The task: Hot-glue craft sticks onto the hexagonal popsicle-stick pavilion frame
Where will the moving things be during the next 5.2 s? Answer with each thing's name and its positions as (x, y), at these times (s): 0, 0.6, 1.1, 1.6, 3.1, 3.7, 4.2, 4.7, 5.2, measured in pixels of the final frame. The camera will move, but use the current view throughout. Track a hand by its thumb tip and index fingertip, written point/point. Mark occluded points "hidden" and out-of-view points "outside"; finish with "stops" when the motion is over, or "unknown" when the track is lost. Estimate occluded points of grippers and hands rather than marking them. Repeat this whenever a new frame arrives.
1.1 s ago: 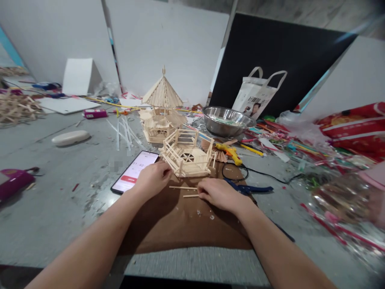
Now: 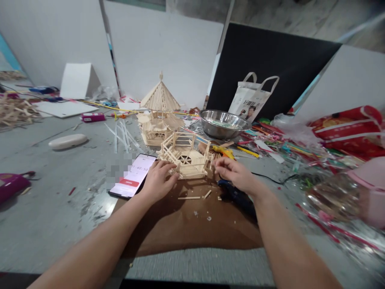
long wooden craft stick: (196, 165) (192, 166) (187, 169) (190, 164) (189, 164) (189, 164) (189, 165) (189, 164) (195, 167)
left hand: (177, 173)/(177, 167) (175, 171)/(176, 171) (172, 170)/(172, 172) (170, 171)/(169, 169) (174, 164)/(175, 162) (173, 164)/(174, 163) (173, 164)/(174, 163) (173, 164)/(174, 164) (189, 179)/(196, 167)
right hand: (216, 168)/(216, 171) (209, 166)/(211, 167) (207, 169)/(210, 172) (211, 166)/(209, 165) (207, 168)/(205, 167) (206, 168)/(203, 167) (205, 170)/(201, 167) (204, 169)/(201, 168) (205, 173)/(199, 170)

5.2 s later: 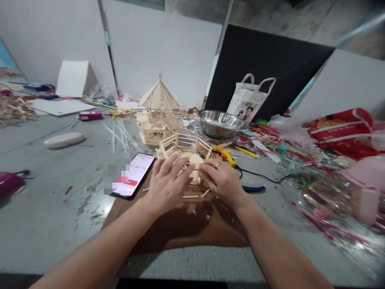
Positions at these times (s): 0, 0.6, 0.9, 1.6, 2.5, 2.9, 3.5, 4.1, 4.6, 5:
long wooden craft stick: (194, 165) (197, 178) (194, 181) (194, 181) (193, 175) (194, 173) (190, 162) (197, 172) (203, 179) (204, 179)
blue cutting pliers: (248, 190) (248, 190) (248, 190) (248, 190) (248, 190) (239, 185) (222, 176) (214, 186) (210, 191) (211, 191)
left hand: (188, 178)/(195, 166) (189, 185)/(193, 186) (190, 187)/(191, 190) (193, 183)/(192, 189) (191, 179)/(191, 184) (190, 176)/(190, 182) (186, 170)/(187, 175) (193, 179)/(194, 183) (195, 185)/(197, 190) (195, 185)/(199, 188)
right hand: (203, 172)/(198, 169) (203, 183)/(198, 181) (199, 187)/(195, 186) (198, 183)/(200, 164) (242, 196)/(240, 175) unknown

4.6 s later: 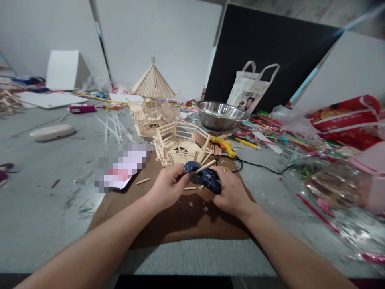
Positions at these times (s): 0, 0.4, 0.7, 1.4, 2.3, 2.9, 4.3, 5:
left hand: (191, 175)/(194, 180) (191, 175)/(196, 179) (191, 176)/(192, 183) (192, 178)/(193, 186) (195, 177)/(195, 187) (193, 174)/(193, 182) (201, 181)/(195, 191) (197, 177)/(200, 182)
right hand: (211, 188)/(207, 171) (212, 188)/(208, 172) (213, 190)/(208, 175) (217, 192)/(209, 177) (215, 191)/(210, 179) (214, 190)/(208, 177) stops

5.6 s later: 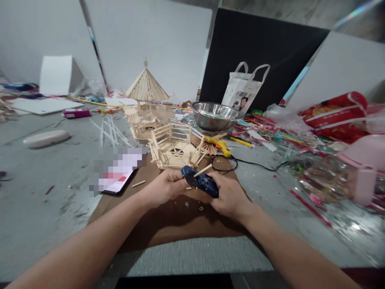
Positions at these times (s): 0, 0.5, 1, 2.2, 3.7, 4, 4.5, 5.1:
long wooden craft stick: (199, 173) (196, 169) (198, 176) (195, 167) (207, 166) (209, 162) (205, 166) (192, 173)
blue cutting pliers: (204, 183) (202, 178) (204, 184) (205, 180) (233, 188) (235, 181) (230, 182) (236, 180)
left hand: (193, 181)/(188, 193) (189, 177)/(194, 182) (192, 183)/(189, 194) (193, 175)/(193, 184) (205, 168)/(201, 179) (208, 166)/(202, 176) (198, 170)/(193, 182) (187, 176)/(184, 180)
right hand: (213, 195)/(205, 181) (209, 190)/(204, 175) (209, 195)/(203, 180) (212, 193)/(211, 189) (229, 197)/(225, 195) (235, 195)/(223, 186) (228, 192)/(224, 168) (198, 172)/(196, 170)

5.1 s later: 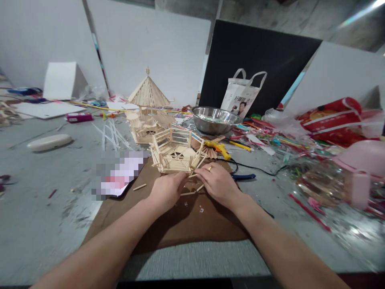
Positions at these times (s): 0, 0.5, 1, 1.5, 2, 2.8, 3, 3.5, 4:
long wooden craft stick: (191, 177) (190, 180) (191, 181) (191, 177) (190, 178) (165, 162) (165, 161) (173, 155) (172, 155)
left hand: (186, 180)/(184, 183) (190, 182)/(184, 186) (187, 183)/(183, 189) (190, 179)/(186, 186) (192, 181)/(195, 186) (173, 158)/(177, 156) (172, 157)/(177, 155) (173, 154)/(176, 156) (163, 154)/(162, 145)
right hand: (198, 175)/(196, 174) (195, 181)/(193, 181) (196, 182)/(196, 185) (200, 176)/(200, 178) (197, 178)/(193, 175) (200, 173)/(198, 168) (194, 164)/(193, 156) (184, 157)/(184, 159) (184, 157)/(184, 159)

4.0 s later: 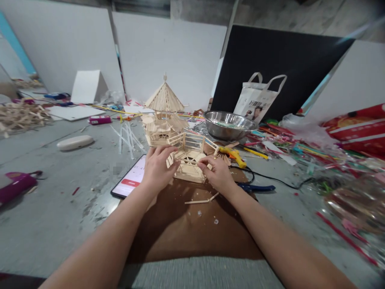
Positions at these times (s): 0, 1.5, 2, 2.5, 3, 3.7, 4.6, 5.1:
long wooden craft stick: (186, 161) (190, 162) (190, 162) (190, 162) (190, 162) (196, 164) (199, 176) (198, 180)
blue cutting pliers: (250, 190) (250, 190) (250, 190) (250, 190) (250, 190) (250, 190) (249, 191) (259, 183)
left hand: (179, 160)/(178, 151) (178, 158)/(178, 158) (179, 158)/(177, 158) (178, 157)/(177, 158) (178, 158)/(177, 158) (186, 164)/(185, 163) (198, 179)/(199, 182) (204, 187)/(200, 184)
right hand: (199, 164)/(198, 165) (200, 165)/(202, 163) (200, 164)/(202, 164) (203, 165)/(201, 163) (203, 165)/(201, 164) (208, 167)/(206, 166) (245, 195)/(241, 184) (252, 184)/(238, 165)

